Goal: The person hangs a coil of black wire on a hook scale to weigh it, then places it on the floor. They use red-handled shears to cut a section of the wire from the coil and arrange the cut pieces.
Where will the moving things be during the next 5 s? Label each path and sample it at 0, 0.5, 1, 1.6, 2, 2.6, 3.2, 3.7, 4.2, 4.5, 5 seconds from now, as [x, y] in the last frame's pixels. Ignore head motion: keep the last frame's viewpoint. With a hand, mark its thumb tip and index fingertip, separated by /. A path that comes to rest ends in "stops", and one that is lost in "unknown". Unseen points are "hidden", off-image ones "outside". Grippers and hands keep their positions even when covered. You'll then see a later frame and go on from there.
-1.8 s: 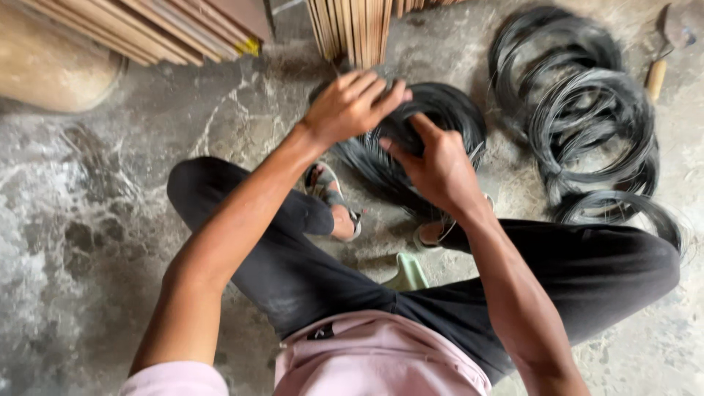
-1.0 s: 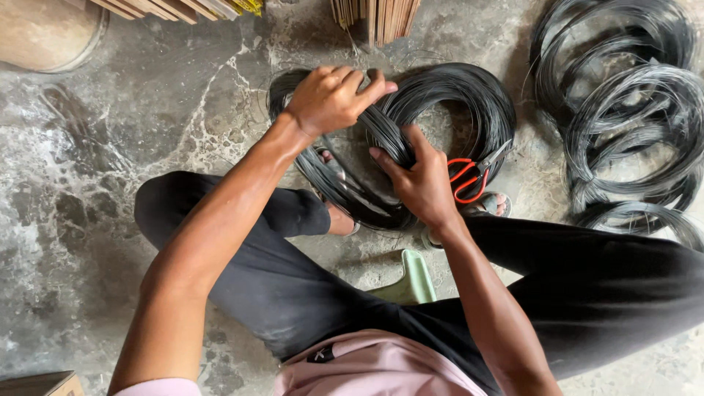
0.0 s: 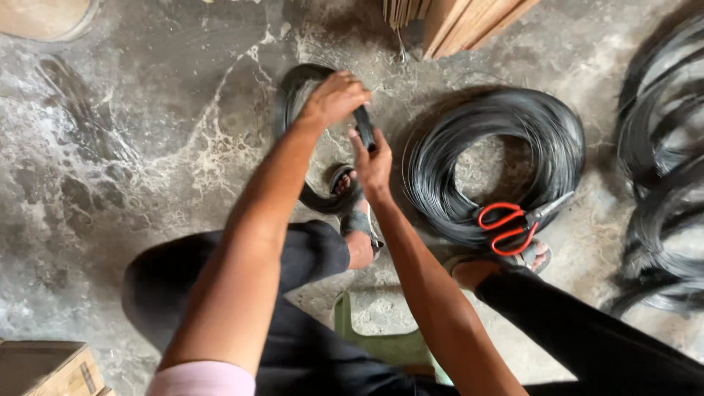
small coil of black wire: [324, 137] [328, 123] [309, 115] [303, 116] [299, 110] [307, 116] stops
red-handled shears: [523, 223] [523, 223] [523, 223] [523, 223] [523, 223] [523, 223] [523, 223] [523, 223] [531, 214] [530, 216] [539, 247]
left hand: [346, 101]/[360, 99] [371, 124]/[361, 112] [361, 163]/[355, 159] [352, 167]/[341, 147] [349, 155]/[343, 142] [465, 171]/[457, 169] [491, 233]/[507, 212] [494, 197]/[502, 191] [465, 178]/[465, 162] [470, 191]/[485, 177] [451, 187]/[452, 167]
right hand: [354, 130]/[357, 133] [378, 116]/[381, 130] [371, 134]/[370, 131] [400, 191]/[399, 184] [484, 183]/[482, 176] [566, 197]/[564, 192] [563, 191]/[564, 182] [570, 211]/[562, 223] [507, 201]/[530, 228] [500, 203]/[529, 229] [550, 240]/[549, 248]

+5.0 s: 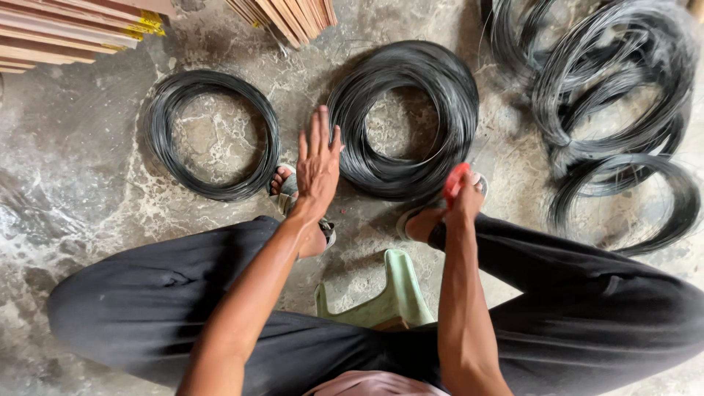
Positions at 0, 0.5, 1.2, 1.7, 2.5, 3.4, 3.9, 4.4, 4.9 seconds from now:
red-handled shears: [456, 178] [463, 192] [454, 154] [454, 154] [457, 161] [456, 171] [448, 164] [460, 146] [457, 153]
left hand: [341, 149]/[336, 131] [333, 145]/[338, 123] [319, 159]/[331, 139] [320, 157]/[327, 138] [416, 174]/[422, 164] [405, 174]/[411, 167] [398, 168]/[403, 154] [373, 159]/[382, 138] [205, 155]/[229, 134]
right hand: [460, 168]/[467, 176] [457, 201]/[457, 200] [453, 156]/[452, 159] [450, 165]/[458, 165] [453, 173]/[461, 175] [450, 185]/[463, 190] [448, 173]/[460, 174] [452, 162]/[469, 158] [268, 218]/[273, 226]

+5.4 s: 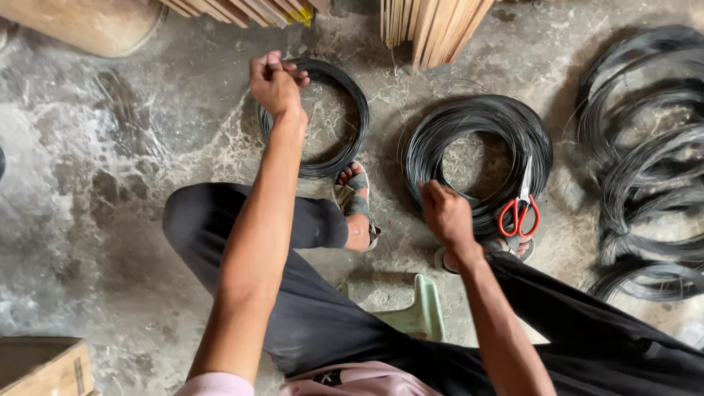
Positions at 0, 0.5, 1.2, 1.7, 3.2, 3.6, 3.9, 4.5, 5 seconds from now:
small coil of black wire: [313, 119] [313, 119] [313, 119] [311, 119] [353, 137] [360, 143] stops
thin cut strand of wire: [321, 86] [292, 91] hidden hidden hidden hidden hidden hidden hidden
left hand: [273, 57]/[280, 55] [264, 90]/[260, 89] [219, 68]/[190, 74] [344, 136]/[347, 125] [387, 154]/[392, 157] [396, 162]/[402, 167] [396, 165]/[399, 167] [390, 169]/[400, 163] [394, 165]/[393, 165]
right hand: [420, 188]/[431, 203] [497, 194]/[489, 190] [402, 135]/[397, 137] [382, 137]/[381, 141] [399, 167]/[396, 172] [410, 170]/[410, 168] [422, 165]/[413, 174] [393, 178]/[388, 180] [400, 169]/[393, 170]

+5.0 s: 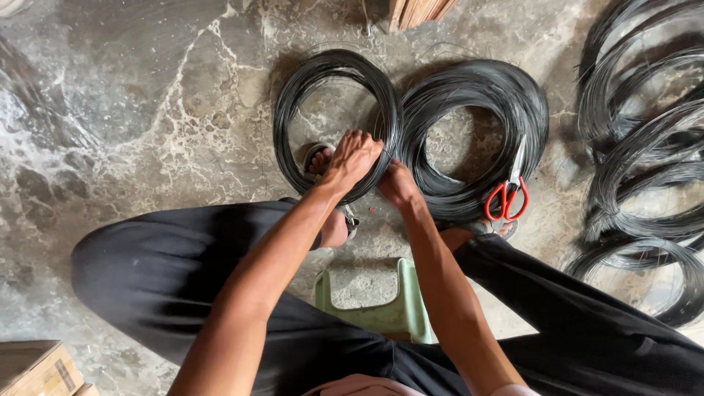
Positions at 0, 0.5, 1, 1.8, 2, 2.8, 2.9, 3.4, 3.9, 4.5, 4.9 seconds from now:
thin cut strand of wire: hidden hidden hidden [360, 172] [338, 170] [367, 164] [369, 162] [380, 166] [379, 170] [382, 156] [382, 152]
left hand: [376, 149]/[375, 148] [373, 155]/[377, 150] [368, 164]/[380, 159] [374, 154]/[386, 154] [371, 167]/[393, 152] [372, 171]/[384, 167] [372, 173]/[386, 166] [371, 176]/[386, 168] [370, 183]/[379, 178] [386, 175]/[380, 184] [394, 177]/[396, 176]
right hand: [383, 158]/[376, 161] [368, 156]/[372, 160] [378, 162]/[395, 158] [384, 166]/[384, 163] [392, 162]/[387, 162] [408, 163]/[400, 167] [408, 164]/[402, 167] [407, 157]/[402, 161] [409, 146]/[403, 151] [381, 142]/[380, 146] [389, 133]/[390, 129]

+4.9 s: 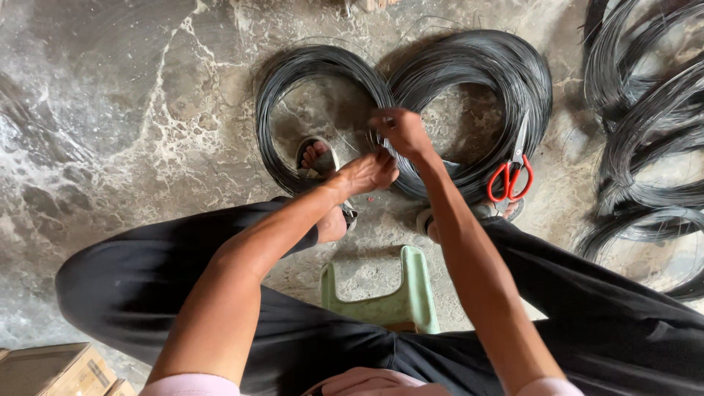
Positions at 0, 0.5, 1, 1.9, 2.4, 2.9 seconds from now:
thin cut strand of wire: [368, 146] [378, 139] [297, 91] [367, 102] [366, 118] [356, 122]
left hand: [383, 171]/[386, 170] [388, 169]/[392, 163] [406, 148]/[407, 151] [363, 154]/[360, 159] [374, 187]/[375, 186] [397, 168]/[394, 133]
right hand: [373, 126]/[374, 122] [403, 177]/[402, 170] [386, 165]/[393, 154] [408, 157]/[406, 165] [390, 163]/[394, 169] [379, 177]/[372, 172]

